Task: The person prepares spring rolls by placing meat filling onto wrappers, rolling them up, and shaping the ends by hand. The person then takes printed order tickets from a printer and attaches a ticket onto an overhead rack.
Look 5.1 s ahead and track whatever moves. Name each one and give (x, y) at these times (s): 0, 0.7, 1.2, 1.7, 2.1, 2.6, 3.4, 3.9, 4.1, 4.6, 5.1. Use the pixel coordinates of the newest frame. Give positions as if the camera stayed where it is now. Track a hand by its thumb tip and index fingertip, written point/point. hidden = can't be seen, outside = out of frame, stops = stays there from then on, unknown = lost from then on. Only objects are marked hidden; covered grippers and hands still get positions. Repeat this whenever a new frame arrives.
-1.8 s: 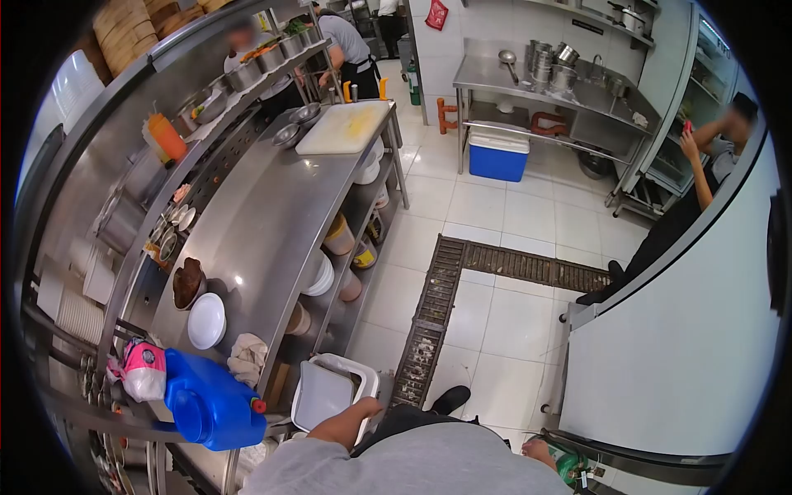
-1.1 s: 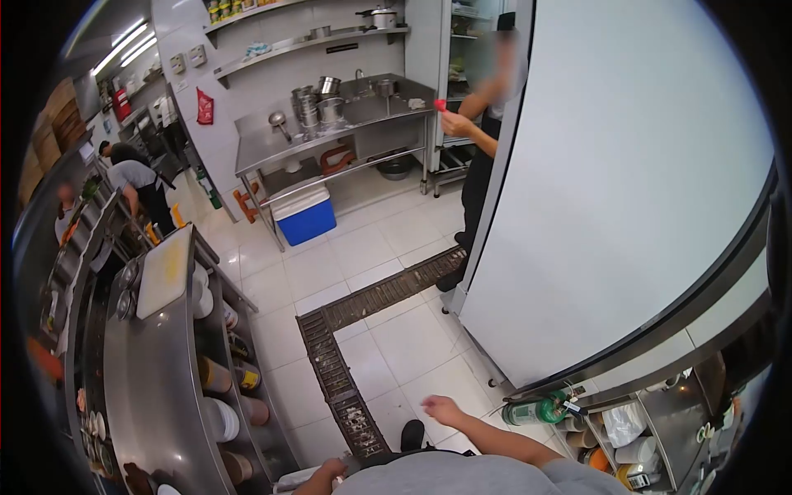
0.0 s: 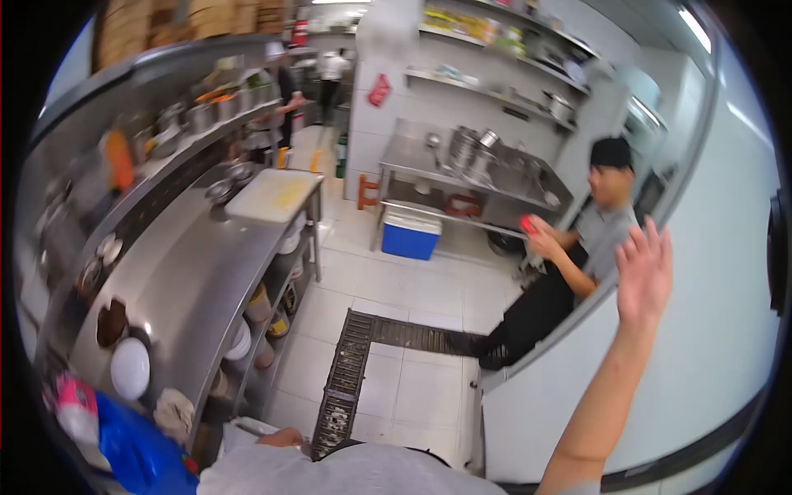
left hand: (297, 448)/(294, 445) (380, 417)/(374, 413) (469, 442)/(467, 439) outside outside unknown
right hand: (662, 231)/(641, 214) (447, 456)/(448, 435) outside unknown

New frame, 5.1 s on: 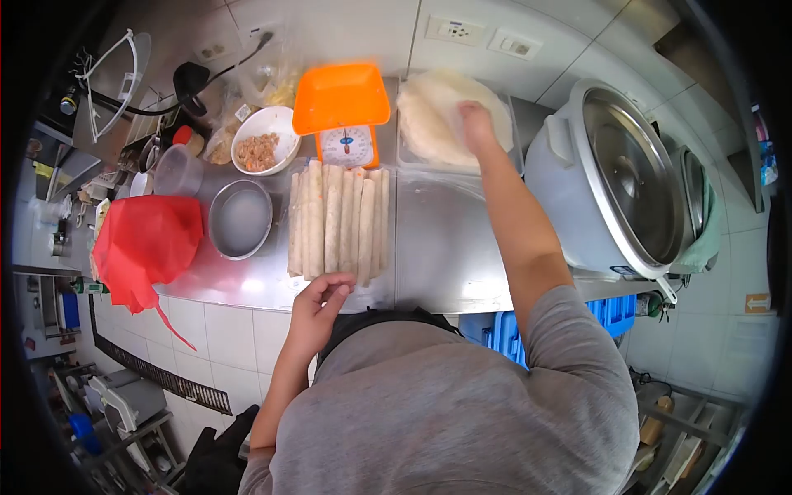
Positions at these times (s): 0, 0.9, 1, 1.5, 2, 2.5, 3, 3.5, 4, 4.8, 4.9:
round white spring roll wrapper: (443, 116) (657, 253) (642, 308) (458, 265) (439, 241) stops
round white spring roll wrapper: hidden (437, 112) (460, 102) (457, 123) stops
portion of pink meat filling: hidden hidden hidden hidden hidden hidden (262, 151) (282, 69) (339, 97) stops
left hand: (345, 289)/(350, 280) (400, 105)/(419, 99) (425, 72)/(435, 76) (434, 168)/(426, 148) (415, 285)/(423, 256) (329, 310)/(332, 281) (205, 296)/(206, 279) (196, 286)/(199, 267) (198, 291)/(202, 273) (201, 298)/(205, 280) (201, 298)/(205, 280)
right hand: (459, 102)/(456, 102) (682, 316)/(684, 287) (684, 322)/(684, 291) (523, 212)/(517, 211) (454, 250)/(458, 228) (262, 185)/(258, 154) (245, 150)/(248, 136) (272, 78)/(278, 72) (258, 131)/(260, 123) (259, 157)/(266, 150) (248, 138)/(255, 129)

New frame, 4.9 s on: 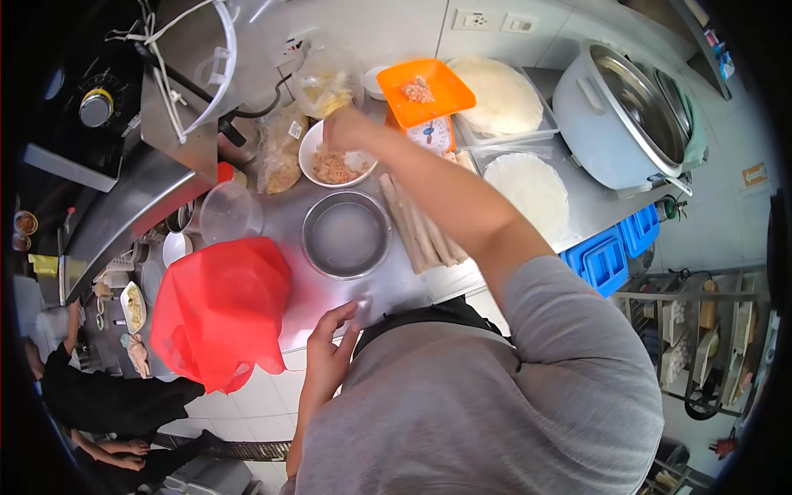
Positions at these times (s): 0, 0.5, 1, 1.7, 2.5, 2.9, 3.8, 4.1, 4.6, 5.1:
portion of pink meat filling: (417, 90) (415, 89) (423, 90) (537, 202) (543, 212) (547, 209) (532, 213) (527, 215) (533, 209) (546, 208)
left hand: (358, 326)/(354, 304) (387, 315)/(380, 296) (493, 303)/(482, 286) (533, 230)/(528, 208) (532, 222)/(530, 207) (543, 216)/(542, 204) (529, 223)/(526, 206) (520, 223)/(519, 211) (527, 216)/(525, 208) (542, 213)/(540, 205)
right hand: (330, 148)/(332, 138) (419, 84)/(412, 76) (429, 62)/(428, 57) (538, 212)/(526, 198) (548, 214)/(542, 202) (551, 212)/(545, 198) (538, 220)/(532, 208) (530, 219)/(525, 212) (536, 213)/(531, 207) (547, 214)/(542, 201)

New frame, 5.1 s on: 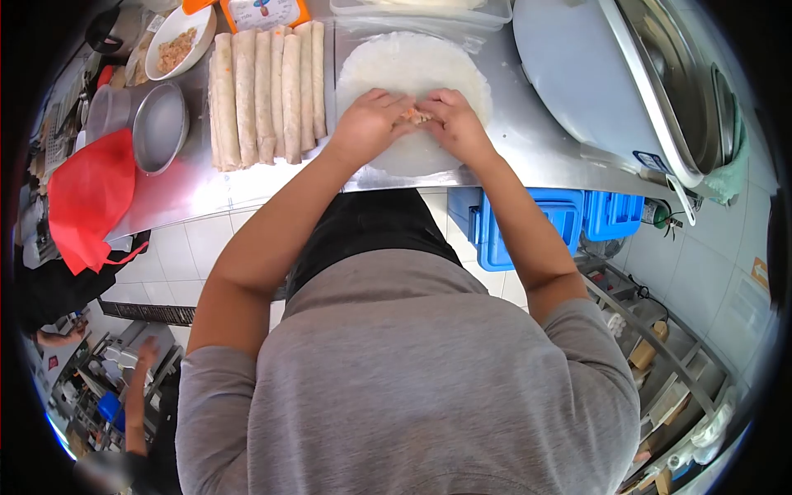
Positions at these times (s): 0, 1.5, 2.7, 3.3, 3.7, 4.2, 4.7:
portion of pink meat filling: (415, 116) (448, 117) (414, 113) (410, 112) (426, 114) (438, 117) (440, 116)
left hand: (407, 121)/(407, 109) (431, 130)/(435, 100) (367, 114)/(369, 104) (396, 114)/(395, 101) (420, 116)/(418, 103) (448, 126)/(452, 113) (475, 131)/(477, 116)
right hand: (423, 126)/(417, 105) (486, 131)/(486, 98) (379, 117)/(376, 103) (410, 117)/(408, 80) (436, 123)/(437, 87) (462, 131)/(470, 97) (485, 132)/(489, 114)

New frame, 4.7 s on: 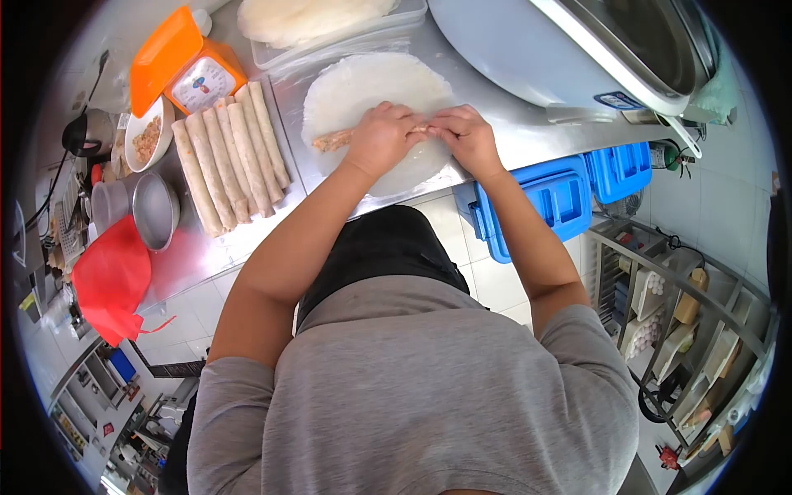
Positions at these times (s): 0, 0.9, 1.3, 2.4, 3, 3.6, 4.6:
round white spring roll wrapper: (376, 106) (376, 106) (376, 106) (376, 106) (376, 106) (386, 126) (369, 100)
portion of pink meat filling: (384, 132) (309, 159) (340, 150) (399, 135) (402, 129) (390, 134) (379, 123)
left hand: (423, 135)/(420, 119) (293, 183)/(280, 155) (177, 297)/(171, 288) (425, 144)/(422, 124) (419, 145)/(419, 134) (342, 156)/(345, 144) (319, 112)/(315, 107)
right hand: (434, 132)/(431, 113) (240, 127)/(213, 110) (153, 156)/(153, 161) (435, 134)/(429, 118) (454, 137)/(451, 91) (452, 135)/(444, 105) (433, 97)/(434, 89)

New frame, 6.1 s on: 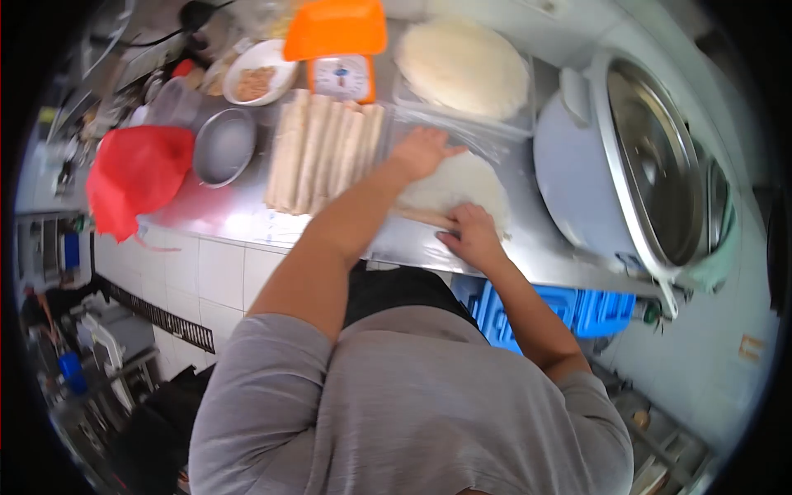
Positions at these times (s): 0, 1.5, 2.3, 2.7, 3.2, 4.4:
portion of pink meat filling: (436, 220) hidden (438, 221) hidden hidden (454, 237)
left hand: (440, 151)/(463, 149) (205, 281)/(187, 262) (404, 232)/(403, 199) (406, 233)/(394, 209) (403, 237)/(395, 213) (427, 240)/(424, 226)
right hand: (444, 237)/(451, 218) (251, 75)/(241, 96) (432, 187)/(434, 168) (405, 211)/(407, 167) (418, 207)/(417, 165) (478, 250)/(483, 239)

